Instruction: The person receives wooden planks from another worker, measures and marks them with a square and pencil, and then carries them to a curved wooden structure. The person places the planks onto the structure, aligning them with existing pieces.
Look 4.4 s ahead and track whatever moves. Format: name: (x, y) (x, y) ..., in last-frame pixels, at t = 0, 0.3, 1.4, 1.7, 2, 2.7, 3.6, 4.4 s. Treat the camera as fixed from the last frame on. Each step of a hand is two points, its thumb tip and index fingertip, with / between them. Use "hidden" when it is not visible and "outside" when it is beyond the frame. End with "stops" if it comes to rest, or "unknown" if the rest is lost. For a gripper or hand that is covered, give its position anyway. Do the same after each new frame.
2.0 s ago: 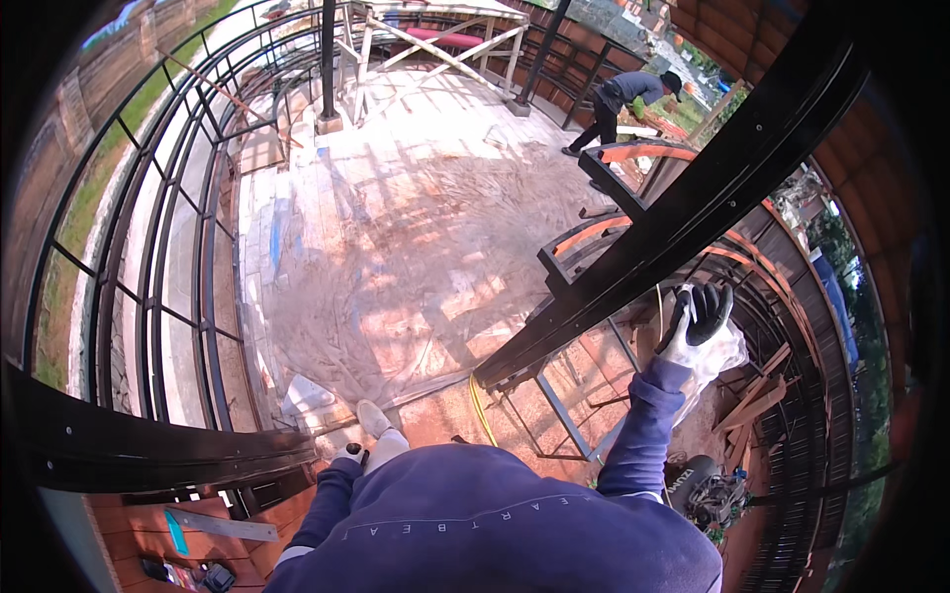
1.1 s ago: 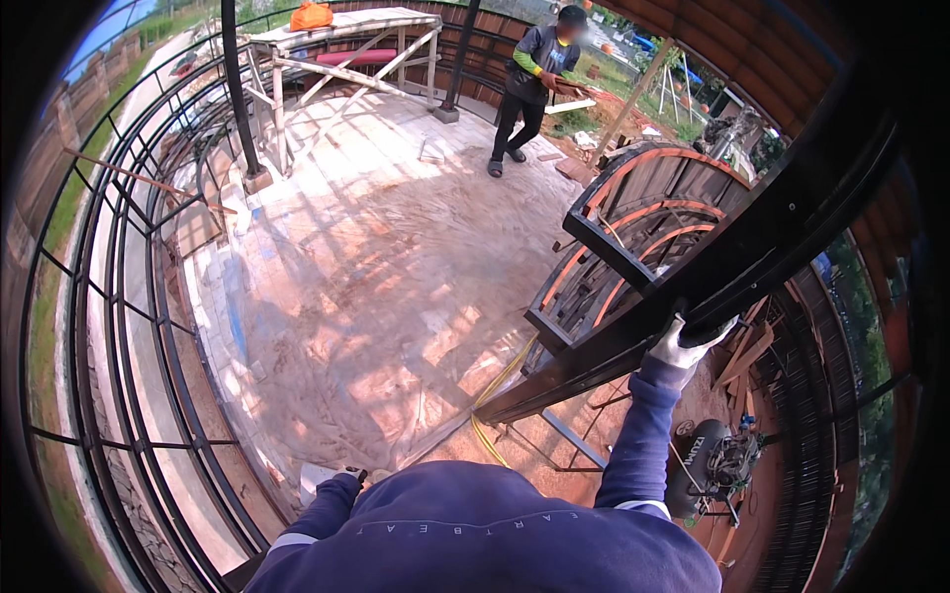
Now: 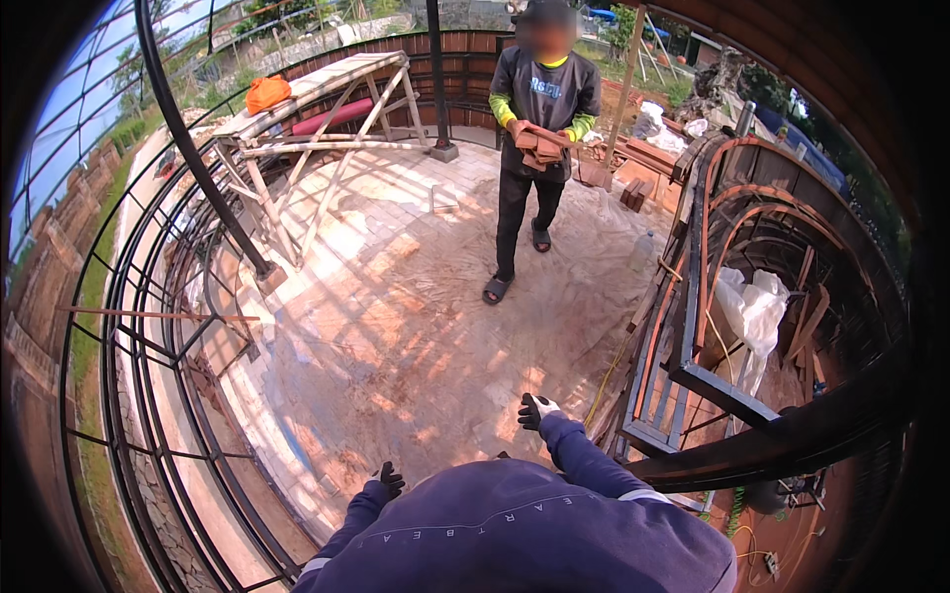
bundle of short wooden planks: (543, 145) (543, 145) (459, 181) (487, 237) (540, 308) outside hidden hidden
left hand: (387, 462)/(395, 469) (396, 375)/(406, 388) (498, 282)/(509, 280) (476, 355)/(503, 335) (485, 401)/(524, 388) outside unknown
right hand: (526, 395)/(523, 402) (553, 313)/(542, 323) (496, 309)/(533, 289) (474, 385)/(521, 364) (472, 412)/(526, 405) outside unknown

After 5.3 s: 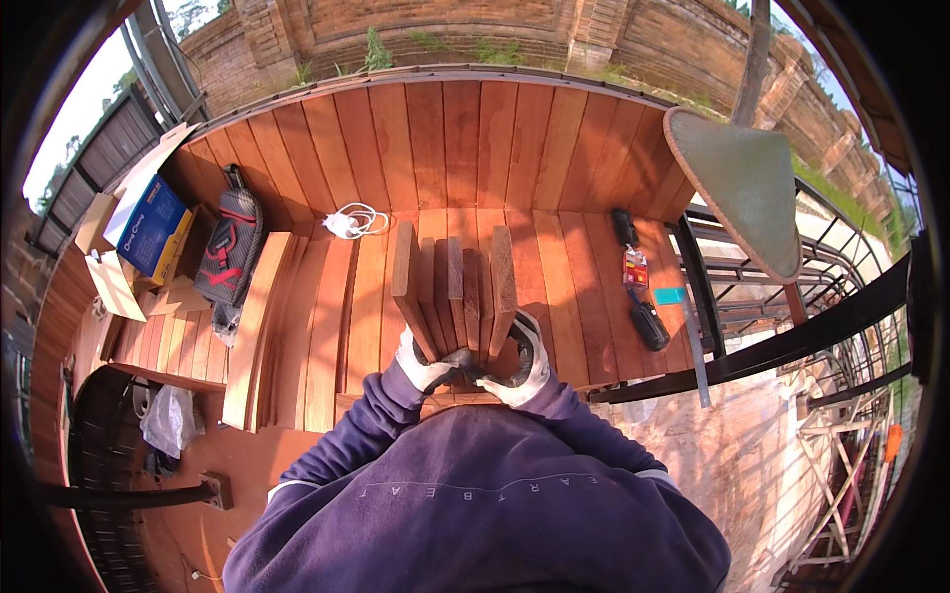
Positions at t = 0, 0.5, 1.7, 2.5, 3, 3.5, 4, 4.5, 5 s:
bundle of short wooden planks: (454, 296) (491, 302) (464, 317) (452, 317) (428, 318) (418, 310) (423, 295) (427, 306) (427, 306)
black plastic case with clear lid: (649, 325) (649, 325) (649, 325) (649, 325) (649, 325) (649, 325) (649, 325) (658, 328) (681, 317)
left hand: (470, 354)/(465, 323) (489, 378)/(471, 307) (457, 300)/(432, 289) (469, 329)/(420, 279) (412, 321)/(396, 291) (410, 326)/(401, 296) (434, 346)/(399, 287) (517, 396)/(518, 331) (502, 402)/(512, 345)
right hand: (483, 370)/(508, 315) (482, 384)/(489, 306) (472, 318)/(497, 297) (524, 315)/(536, 296) (530, 343)/(543, 319) (526, 346)/(545, 317) (518, 350)/(533, 310) (647, 351)/(677, 326) (685, 325)/(700, 316)

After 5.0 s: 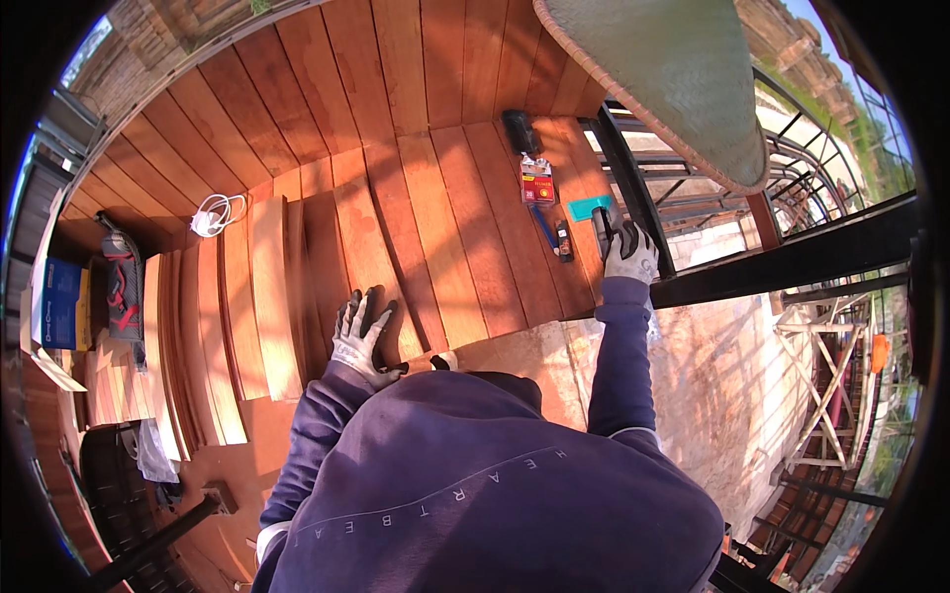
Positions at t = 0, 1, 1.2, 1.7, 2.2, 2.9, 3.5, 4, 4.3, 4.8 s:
steel try square with teal handle: (625, 245) (640, 245) (635, 238) (451, 251) (474, 272) (453, 312) (458, 313) (482, 305) (472, 309) (464, 314)
blue pencil: (543, 227) (543, 227) (543, 227) (543, 227) (543, 227) (543, 227) (536, 217) (525, 299) (534, 309) (554, 331)
left hand: (400, 370)/(392, 306) (407, 367)/(395, 304) (407, 367)/(392, 304) (412, 365)/(405, 311) (409, 363)/(386, 311) (404, 347)/(415, 337) (448, 321)/(461, 297) (466, 307)/(482, 287) (401, 325)/(407, 296) (396, 365)/(384, 327)
right hand: (613, 239)/(633, 227) (656, 266)/(664, 260) (655, 271)/(660, 261) (472, 258)/(461, 254) (476, 271)/(480, 269) (469, 321)/(465, 322) (541, 226)/(553, 204) (521, 308)/(514, 289) (482, 333)/(476, 295) (474, 326)/(465, 299)

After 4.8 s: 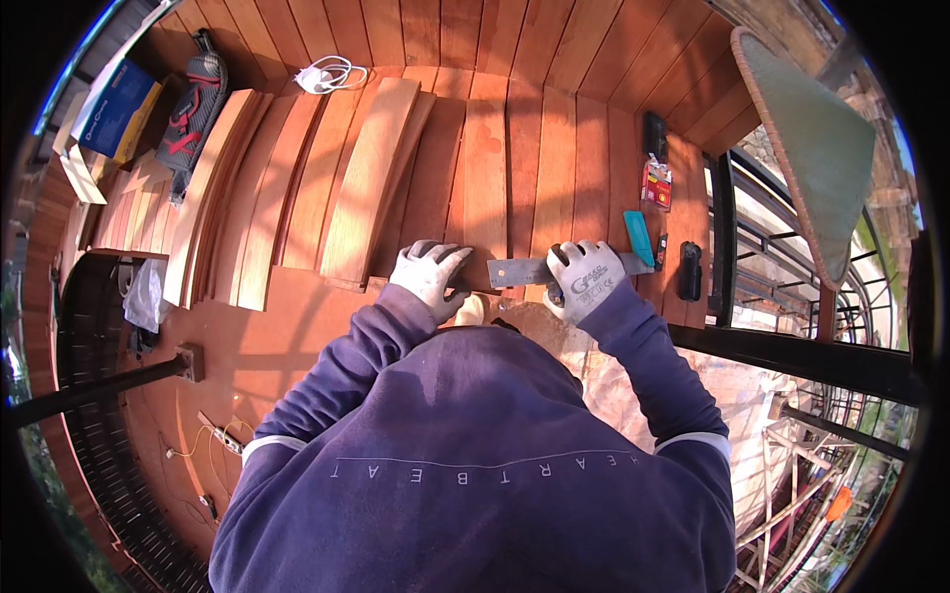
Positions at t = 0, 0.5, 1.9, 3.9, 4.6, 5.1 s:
short wooden plank: (484, 187) (500, 199) (508, 190) (527, 188) stops
steel try square with teal handle: (572, 268) (661, 294) (446, 325) (488, 321) stops
blue pencil: (653, 320) (682, 357) (584, 278) (608, 269) stops
left hand: (463, 292)/(468, 250) (505, 307)/(520, 265) (500, 311)/(490, 277) (535, 309)/(532, 283) stops
right hand: (557, 287)/(560, 257) (660, 326)/(696, 312) (580, 273)/(567, 272) (605, 276)/(600, 267) stops

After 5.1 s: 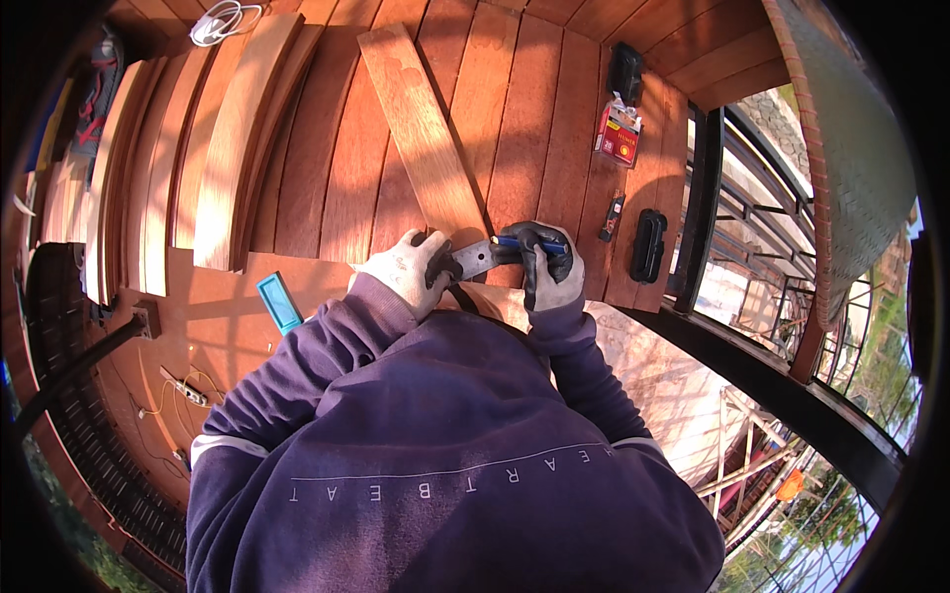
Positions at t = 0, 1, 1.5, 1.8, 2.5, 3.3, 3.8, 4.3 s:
steel try square with teal handle: (382, 294) (382, 294) (384, 292) (383, 293) (381, 295) (393, 281) (472, 181) (559, 159)
blue pencil: (528, 245) (531, 244) (526, 242) (524, 242) (522, 241) (578, 244) (515, 248) (596, 180)
left hand: (444, 277)/(441, 250) (445, 272)/(443, 243) (443, 274)/(442, 242) (445, 272)/(442, 245) (445, 274)/(442, 249) (412, 265)/(433, 237) (441, 82)/(460, 78) (268, 122)/(229, 87)
right hand: (529, 244)/(522, 229) (534, 243)/(528, 227) (527, 242)/(522, 225) (521, 241)/(519, 224) (524, 241)/(519, 224) (579, 253)/(578, 230) (503, 259)/(495, 233) (578, 193)/(583, 192)

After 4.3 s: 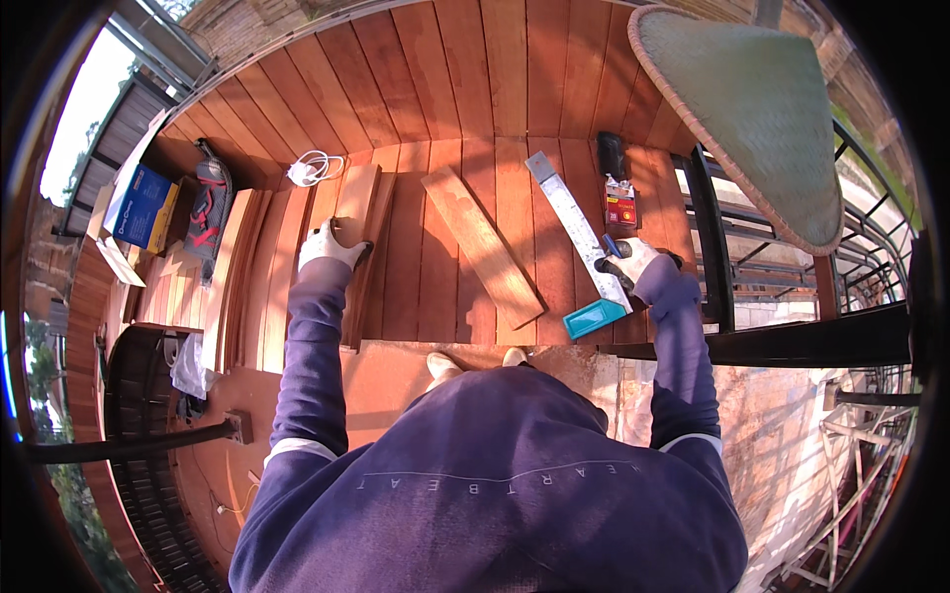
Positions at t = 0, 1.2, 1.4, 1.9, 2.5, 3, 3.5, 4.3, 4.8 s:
short wooden plank: (347, 237) (467, 252) (466, 254) (480, 261) stops
blue pencil: (613, 248) (528, 332) (524, 339) (532, 355) (546, 347) (538, 344) stops
left hand: (367, 247)/(332, 220) (427, 176)/(406, 153) (426, 172)/(411, 172) (438, 173)/(433, 165) (434, 177)/(432, 168) (425, 176)/(423, 171) (427, 182)/(426, 171) (422, 184)/(418, 175) (427, 194)/(424, 172)
right hand: (602, 261)/(608, 261) (513, 345)/(528, 317) (511, 353)/(524, 325) (518, 367)/(529, 339) (520, 352)/(555, 326) (509, 360)/(547, 324) (509, 355)/(549, 321) stops

